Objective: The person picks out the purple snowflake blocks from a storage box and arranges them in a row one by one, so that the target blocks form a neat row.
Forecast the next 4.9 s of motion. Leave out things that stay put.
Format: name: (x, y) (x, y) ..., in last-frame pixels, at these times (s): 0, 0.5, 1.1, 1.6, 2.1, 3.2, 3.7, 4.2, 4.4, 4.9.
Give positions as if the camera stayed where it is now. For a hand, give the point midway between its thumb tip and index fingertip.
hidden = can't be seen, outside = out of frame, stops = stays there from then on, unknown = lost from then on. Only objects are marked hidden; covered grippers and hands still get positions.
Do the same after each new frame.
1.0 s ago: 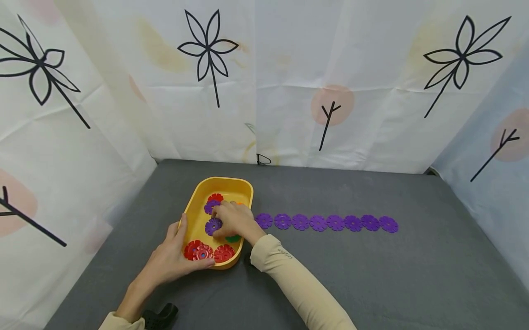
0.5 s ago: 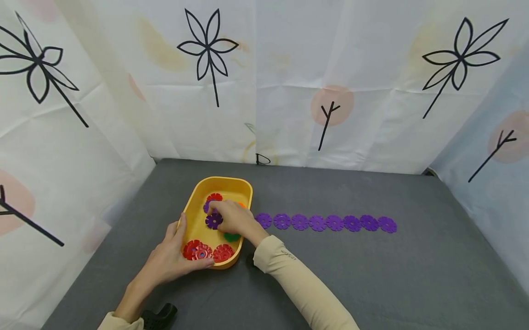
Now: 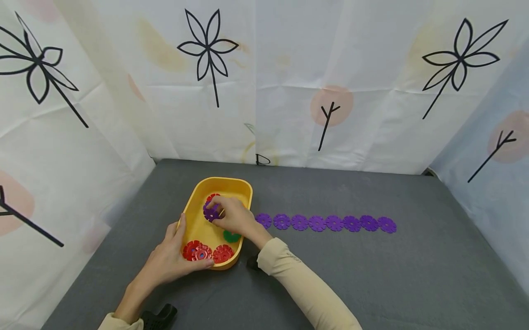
purple snowflake block: (212, 214) (220, 213) (278, 219) (340, 218) (398, 214) (405, 226) stops
right hand: (207, 218) (217, 214) (276, 219) (339, 217) (400, 213) (409, 226) (387, 209) (339, 202) (314, 198) (256, 197)

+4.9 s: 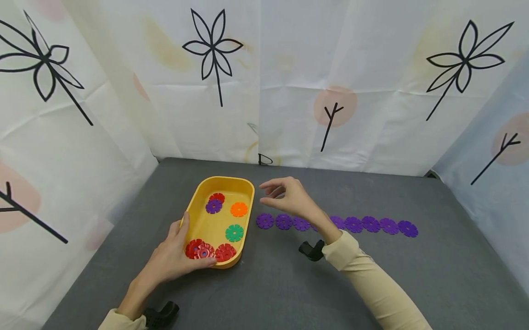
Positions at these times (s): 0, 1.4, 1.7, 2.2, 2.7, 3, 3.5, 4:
purple snowflake block: (214, 206) (214, 206) (214, 206) (217, 217) (216, 217) (214, 207) (268, 203) (343, 208)
right hand: (259, 196) (223, 213) (206, 215) (212, 221) (209, 220) (207, 208) (264, 203) (338, 206)

